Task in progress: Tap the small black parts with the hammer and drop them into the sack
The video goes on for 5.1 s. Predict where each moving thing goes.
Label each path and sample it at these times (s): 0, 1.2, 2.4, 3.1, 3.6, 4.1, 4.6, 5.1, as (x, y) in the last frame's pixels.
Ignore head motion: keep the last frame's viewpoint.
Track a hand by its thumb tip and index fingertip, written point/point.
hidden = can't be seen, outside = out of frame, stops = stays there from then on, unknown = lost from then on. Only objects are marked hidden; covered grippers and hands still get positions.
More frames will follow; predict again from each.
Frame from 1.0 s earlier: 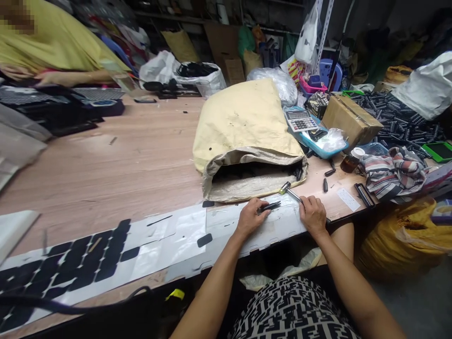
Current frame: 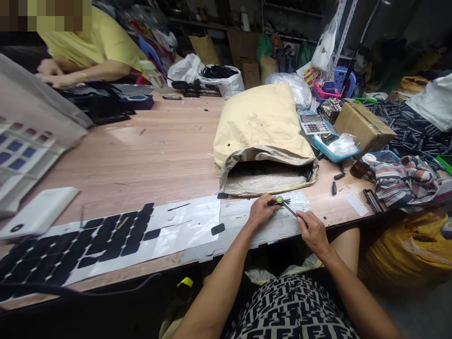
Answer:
small metal hammer with yellow tip: (294, 213) (305, 200) (305, 201) (306, 200) (296, 207) (296, 211) (304, 195) (304, 196)
small black plastic part: hidden hidden (307, 173) (279, 204) (278, 204) (277, 203) (277, 204) (277, 200)
left hand: (277, 206)/(278, 203) (277, 206)/(275, 210) (306, 176)/(302, 178) (279, 206)/(278, 203) (278, 206)/(277, 203) (278, 206)/(277, 203) (278, 205)/(277, 204) (273, 198)/(271, 208)
right hand: (300, 218)/(295, 212) (310, 206)/(308, 200) (309, 206)/(308, 202) (310, 206)/(309, 201) (303, 212)/(298, 205) (302, 216)/(297, 210) (310, 200)/(307, 195) (308, 200)/(307, 196)

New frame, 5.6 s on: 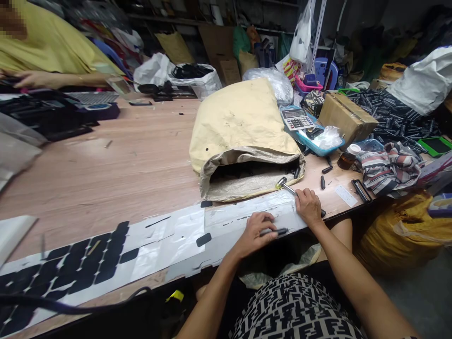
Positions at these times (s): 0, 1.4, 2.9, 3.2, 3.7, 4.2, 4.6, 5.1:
small metal hammer with yellow tip: (293, 193) (293, 193) (288, 207) (290, 204) (294, 198) stops
left hand: (276, 231)/(276, 231) (269, 210)/(264, 212) (268, 204)/(269, 202) (268, 204)/(269, 202) (265, 205)/(265, 201) (278, 252)/(279, 245) (263, 179)/(261, 177) (258, 175)/(256, 173)
right hand: (297, 197)/(297, 194) (297, 198)/(297, 194) (293, 211)/(288, 205) (296, 208)/(292, 202) (300, 203)/(298, 198) stops

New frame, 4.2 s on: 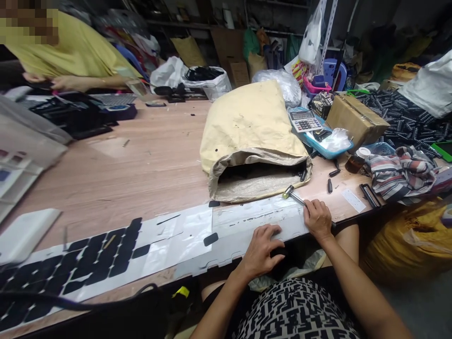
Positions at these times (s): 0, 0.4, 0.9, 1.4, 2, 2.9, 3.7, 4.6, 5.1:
small metal hammer with yellow tip: (301, 202) (301, 202) (301, 203) (301, 201) (292, 210) (297, 201) (296, 192) stops
small black plastic part: hidden hidden (263, 173) (276, 204) (273, 204) (276, 204) (276, 206) hidden hidden
left hand: (283, 256)/(284, 248) (269, 181)/(268, 179) (264, 177)/(263, 175) (273, 208)/(272, 204) (273, 208)/(273, 204) (274, 208)/(273, 204) (271, 203)/(267, 214) (243, 170)/(240, 175) (251, 182)/(248, 182)
right hand: (307, 207)/(305, 202) (306, 207)/(305, 202) (306, 208)/(305, 204) (306, 207)/(305, 202) (300, 214)/(295, 207) (303, 206)/(299, 201) (301, 197)/(300, 194) stops

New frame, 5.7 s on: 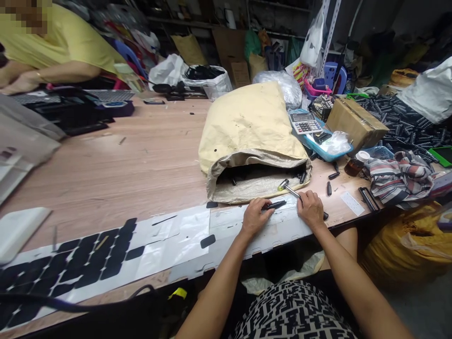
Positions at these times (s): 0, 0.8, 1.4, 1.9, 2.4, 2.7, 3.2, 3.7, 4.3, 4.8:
small metal hammer with yellow tip: (296, 195) (293, 207) (291, 211) (301, 197) (299, 199) stops
small black plastic part: (275, 205) (274, 203) (271, 204) (276, 204) (280, 216) hidden hidden hidden hidden hidden
left hand: (271, 208)/(271, 205) (272, 207)/(272, 204) (272, 207)/(273, 203) (272, 208)/(272, 204) (278, 219)/(277, 217) (284, 258)/(286, 251) (257, 194)/(254, 196) (237, 181)/(235, 183) (271, 208)/(272, 204) (271, 207)/(273, 203)
right hand: (300, 200)/(300, 197) (300, 213)/(294, 207) (298, 217)/(293, 211) (306, 203)/(303, 198) (303, 203)/(303, 201) (303, 204)/(304, 202) (304, 204)/(304, 202) (303, 204)/(304, 203) (303, 204)/(304, 203) (304, 206)/(300, 199)

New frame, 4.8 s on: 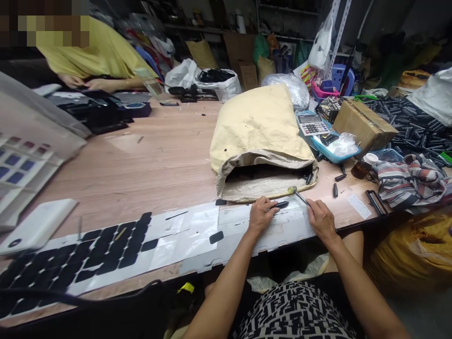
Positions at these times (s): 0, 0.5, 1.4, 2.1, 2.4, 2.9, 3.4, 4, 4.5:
small metal hammer with yellow tip: (304, 200) (295, 213) (305, 195) (304, 196) (304, 196) (304, 197) (304, 196) (304, 196) (302, 202)
small black plastic part: (280, 205) (278, 204) (280, 203) (281, 207) (290, 254) hidden hidden hidden hidden
small black plastic part: hidden hidden hidden hidden hidden hidden (256, 179) (282, 202) (282, 201)
left hand: (277, 207)/(279, 203) (277, 206)/(279, 204) (276, 204)/(278, 206) (277, 209)/(277, 217) (289, 255)/(288, 253) (253, 177)/(252, 181) (260, 183)/(257, 183) (279, 206)/(278, 203) (278, 205)/(278, 201)
right hand: (310, 207)/(306, 200) (303, 218)/(297, 211) (309, 199)/(307, 194) (308, 201)/(308, 198) (308, 201)/(308, 198) (308, 201)/(308, 198) (308, 202)/(308, 200) (308, 201)/(308, 198) (308, 208)/(304, 201)

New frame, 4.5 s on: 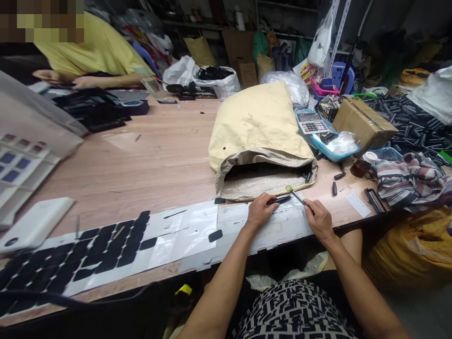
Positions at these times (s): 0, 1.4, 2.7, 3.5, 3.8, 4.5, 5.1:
small black plastic part: hidden hidden hidden (275, 196) (278, 206) (279, 202) (279, 202)
left hand: (277, 203)/(277, 200) (276, 200)/(277, 200) (268, 189)/(266, 186) (269, 197)/(271, 193) (277, 209)/(277, 203) (279, 204)/(280, 199) (278, 204)/(280, 198)
right hand: (308, 207)/(303, 200) (309, 197)/(306, 192) (308, 198)/(307, 194) (307, 199)/(307, 196) (308, 199)/(307, 195) (306, 209)/(301, 203) (305, 214)/(300, 207)

